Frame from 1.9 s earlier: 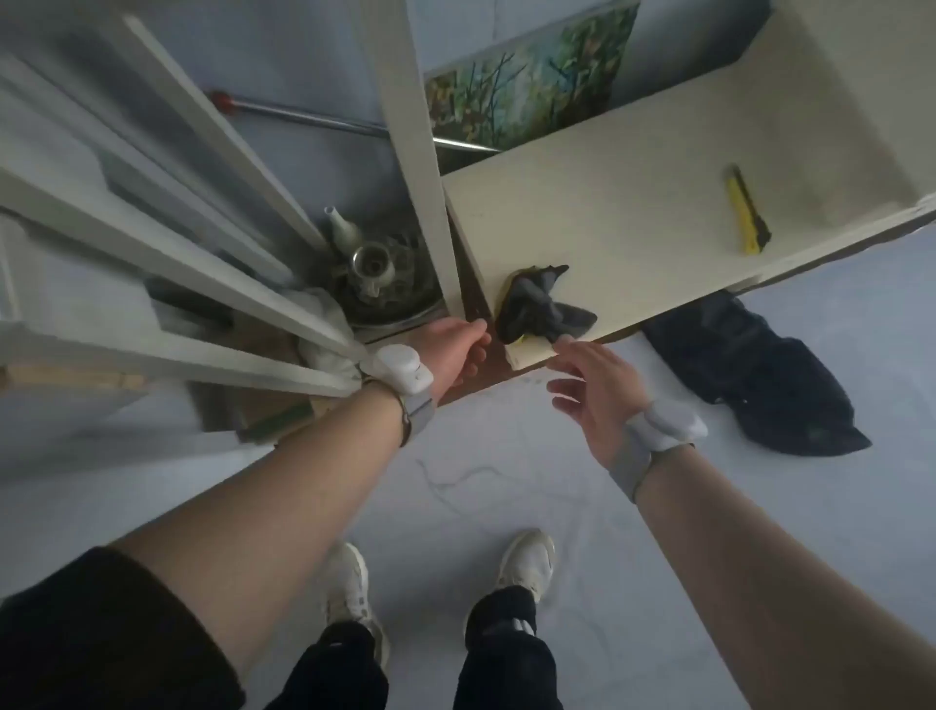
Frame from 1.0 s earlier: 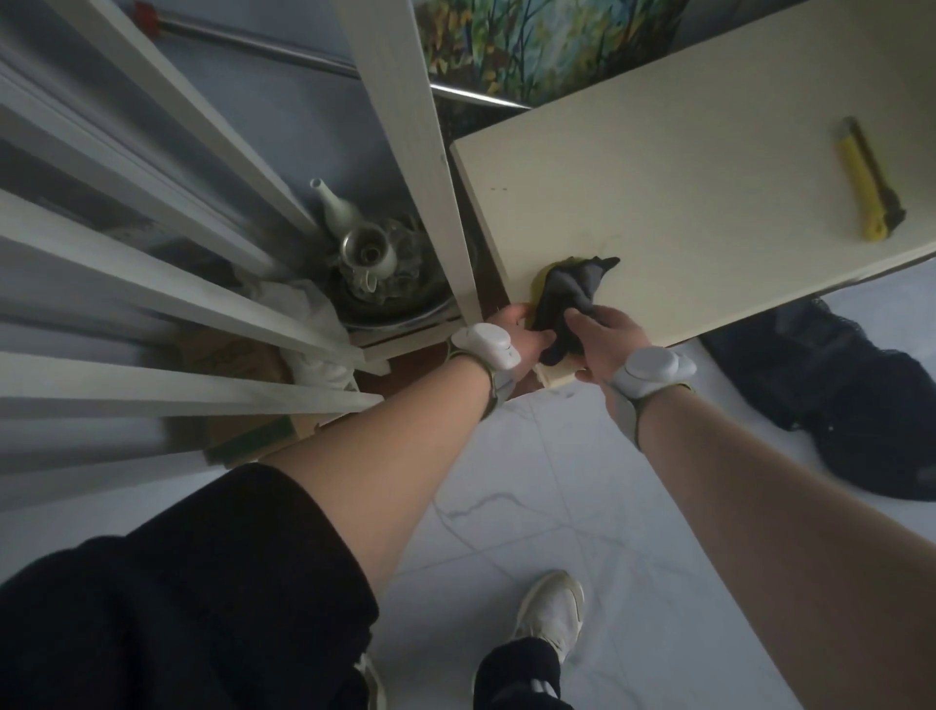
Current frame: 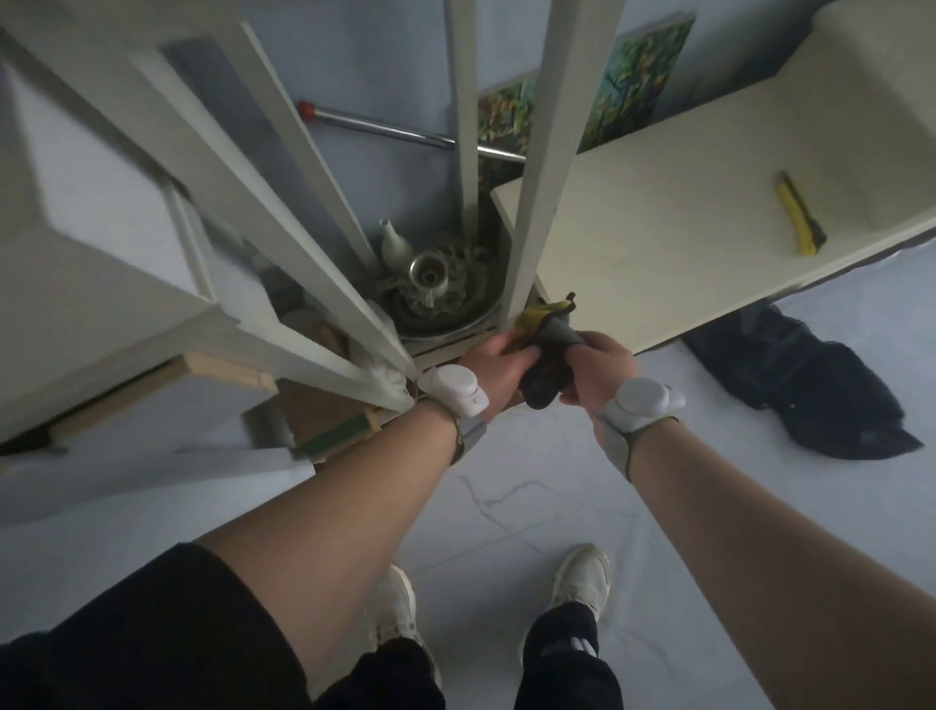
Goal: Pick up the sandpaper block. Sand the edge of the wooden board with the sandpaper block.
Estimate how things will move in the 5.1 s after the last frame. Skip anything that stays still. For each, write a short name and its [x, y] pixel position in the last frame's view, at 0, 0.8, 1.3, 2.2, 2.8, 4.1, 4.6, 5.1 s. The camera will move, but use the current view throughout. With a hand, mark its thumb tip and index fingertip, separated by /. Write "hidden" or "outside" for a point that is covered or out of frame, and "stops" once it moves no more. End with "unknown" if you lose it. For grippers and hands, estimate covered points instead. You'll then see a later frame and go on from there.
yellow and dark gray cloth pad: [548, 348] [447, 439] [190, 551] hidden outside outside outside outside
left hand: [539, 347]/[543, 337] [443, 437]/[435, 431] [150, 573]/[172, 539] unknown
right hand: [570, 358]/[559, 341] [453, 420]/[462, 420] [191, 527]/[213, 512] unknown

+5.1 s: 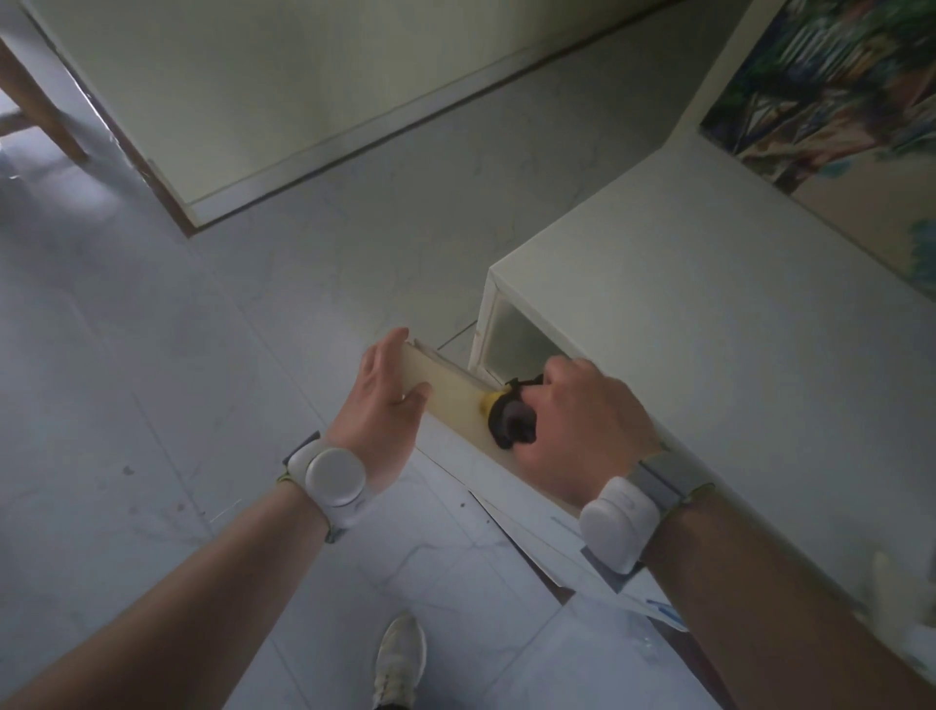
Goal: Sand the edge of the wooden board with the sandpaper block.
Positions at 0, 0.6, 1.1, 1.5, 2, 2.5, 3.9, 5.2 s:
yellow and dark gray cloth pad: [512, 414] [680, 516] [778, 592] [634, 506] [448, 403] [396, 381] [727, 557] [443, 410]
white mini fridge door with cream top edge: [519, 468] [536, 468] [530, 488] [522, 484] [487, 480] [477, 495] [538, 486] [472, 483]
left hand: [420, 379]/[406, 326] [412, 381]/[398, 332] [392, 404]/[379, 353] [402, 409]/[383, 356] [405, 404]/[386, 345] [409, 406]/[399, 357] [412, 414]/[403, 363] [396, 419]/[380, 362]
right hand: [514, 428]/[530, 420] [696, 548]/[694, 530] [813, 635]/[818, 621] [661, 526]/[659, 520] [463, 412]/[459, 398] [407, 392]/[412, 382] [755, 569]/[749, 562] [450, 429]/[462, 412]

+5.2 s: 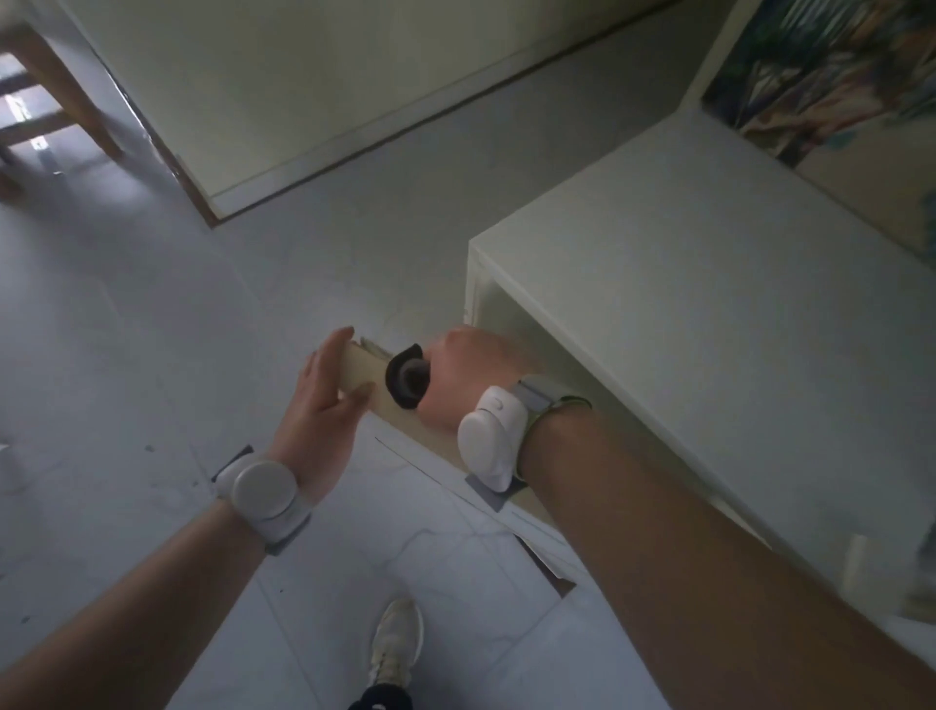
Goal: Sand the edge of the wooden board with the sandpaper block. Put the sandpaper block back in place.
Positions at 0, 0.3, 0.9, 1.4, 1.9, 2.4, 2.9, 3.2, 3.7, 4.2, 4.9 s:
yellow and dark gray cloth pad: [409, 376] [540, 448] [724, 554] [560, 446] [398, 347] [393, 340] [572, 449] [682, 520] [796, 443] [713, 314] [713, 344]
white mini fridge door with cream top edge: [456, 461] [507, 473] [547, 485] [506, 456] [466, 452] [471, 466] [515, 457] [539, 469] [552, 473] [575, 451] [594, 453]
left hand: [368, 385]/[354, 330] [363, 384]/[351, 329] [369, 392]/[370, 340] [387, 379]/[373, 328] [365, 380]/[365, 315] [370, 378]/[371, 318] [367, 382]/[373, 319] [372, 379]/[380, 322] [379, 362]/[383, 302] [436, 310]/[439, 254] [524, 282]/[551, 252]
right hand: [416, 395]/[430, 379] [556, 463]/[557, 441] [757, 564]/[749, 545] [580, 457]/[577, 446] [409, 361]/[414, 348] [400, 358]/[411, 345] [596, 474]/[591, 462] [707, 539]/[702, 520] [784, 461]/[797, 475] [701, 320]/[697, 312] [699, 338]/[701, 331]

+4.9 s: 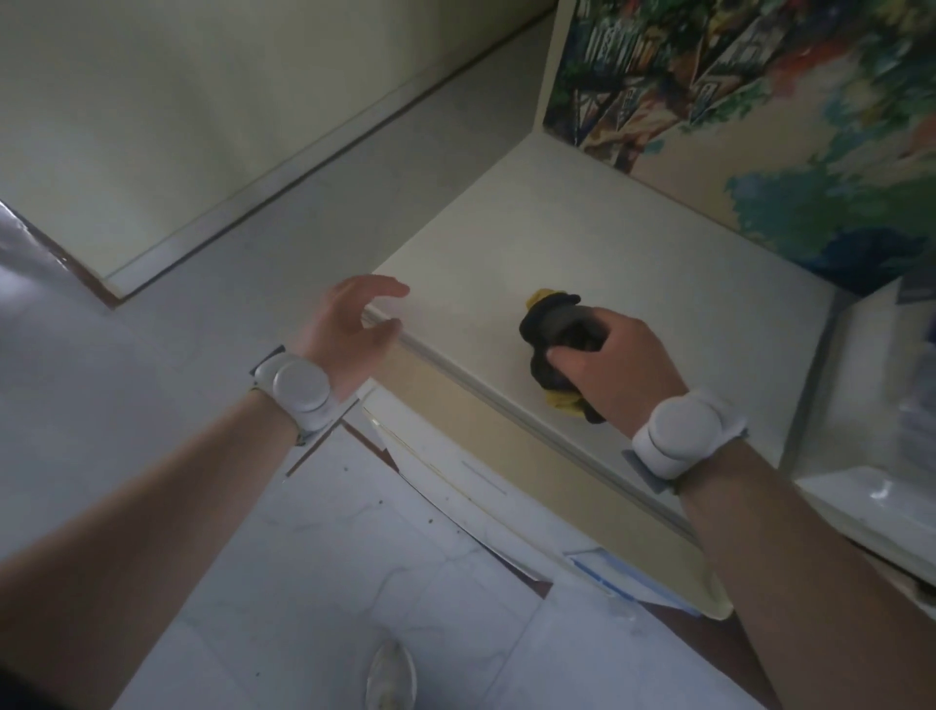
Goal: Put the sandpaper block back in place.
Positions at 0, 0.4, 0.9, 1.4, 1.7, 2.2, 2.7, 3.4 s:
yellow and dark gray cloth pad: [562, 348] [644, 402] outside outside outside outside outside outside
left hand: [395, 325]/[412, 293] [536, 387]/[550, 347] [898, 597]/outside outside outside outside outside outside
right hand: [551, 345]/[548, 340] [652, 403]/[662, 364] outside outside outside outside outside outside

